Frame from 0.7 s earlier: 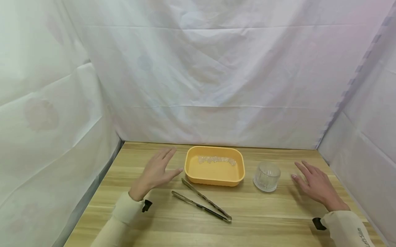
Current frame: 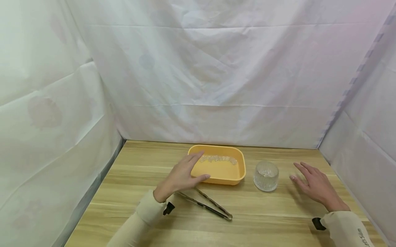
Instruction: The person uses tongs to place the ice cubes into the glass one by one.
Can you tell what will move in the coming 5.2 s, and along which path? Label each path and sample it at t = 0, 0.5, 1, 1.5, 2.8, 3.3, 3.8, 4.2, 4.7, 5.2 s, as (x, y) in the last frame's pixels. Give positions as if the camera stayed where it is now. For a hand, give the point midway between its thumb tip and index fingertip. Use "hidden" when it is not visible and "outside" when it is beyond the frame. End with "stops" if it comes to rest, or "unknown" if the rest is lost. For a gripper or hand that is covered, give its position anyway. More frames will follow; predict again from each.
left hand: (206, 165) (221, 170) (239, 171) (255, 172) (267, 170) (268, 170) (270, 171) (269, 171) (271, 173) (272, 175)
right hand: (295, 172) (295, 173) (294, 175) (293, 175) (293, 178) (291, 180) (283, 190) (279, 194) (277, 196) (275, 198)

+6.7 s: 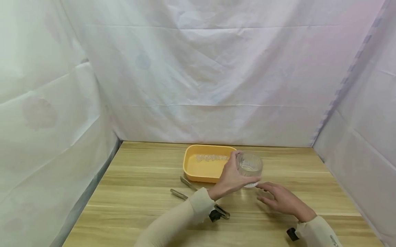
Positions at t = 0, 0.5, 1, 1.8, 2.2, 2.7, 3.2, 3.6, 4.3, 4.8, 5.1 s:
ribbed clear glass: (249, 169) (238, 170) (225, 166) (200, 163) (189, 165) (180, 169) (169, 172) (164, 172) (163, 175) stops
left hand: (254, 165) (242, 167) (228, 163) (202, 159) (192, 162) (183, 166) (170, 168) (165, 169) (163, 171) stops
right hand: (257, 194) (252, 192) (247, 192) (236, 193) (231, 194) (225, 196) (214, 201) (210, 203) (208, 206) stops

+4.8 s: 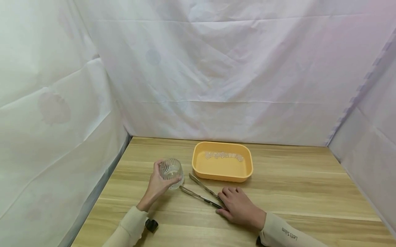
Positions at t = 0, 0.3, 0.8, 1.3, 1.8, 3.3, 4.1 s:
ribbed clear glass: (171, 174) (171, 174) (171, 174) (171, 175) (171, 176) (185, 182) (198, 189)
metal tongs: (210, 197) (210, 197) (213, 196) (216, 195) (217, 195) (233, 194) (245, 187)
left hand: (172, 170) (172, 171) (171, 171) (171, 172) (171, 172) (186, 179) (200, 187)
right hand: (218, 206) (218, 206) (221, 203) (223, 201) (219, 199) (232, 200) (241, 188)

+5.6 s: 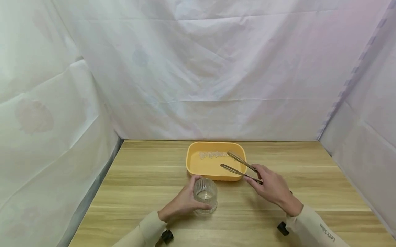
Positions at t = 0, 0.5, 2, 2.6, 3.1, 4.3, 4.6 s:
metal tongs: (254, 174) (253, 170) (243, 154) (237, 154) (237, 157) (245, 156) (247, 154)
clear ice cube: hidden hidden (213, 154) (213, 154) (213, 156) (217, 152) (219, 149)
right hand: (248, 174) (248, 170) (238, 157) (232, 158) (233, 161) (237, 160) (239, 158)

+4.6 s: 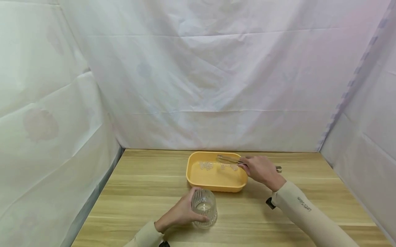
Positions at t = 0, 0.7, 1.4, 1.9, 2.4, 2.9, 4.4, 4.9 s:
metal tongs: (247, 163) (247, 165) (241, 179) (237, 185) (237, 187) (236, 187) (234, 184) (244, 171)
clear ice cube: (220, 158) (214, 159) (206, 176) (202, 186) (205, 208) stops
right hand: (239, 166) (240, 169) (233, 182) (230, 191) (232, 196) (230, 193) (228, 189) (237, 172)

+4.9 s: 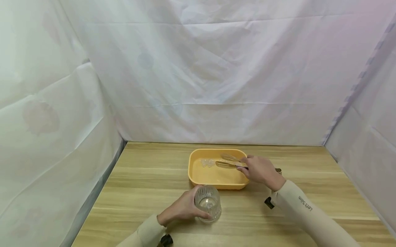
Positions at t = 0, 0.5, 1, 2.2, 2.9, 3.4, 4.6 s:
metal tongs: (247, 165) (249, 167) (249, 168) (246, 165) (246, 166) (246, 169) (245, 189)
clear ice cube: (226, 162) (226, 162) (224, 164) (217, 160) (215, 160) (212, 164) (208, 188)
right hand: (240, 167) (242, 169) (244, 173) (240, 168) (241, 169) (239, 173) (238, 194)

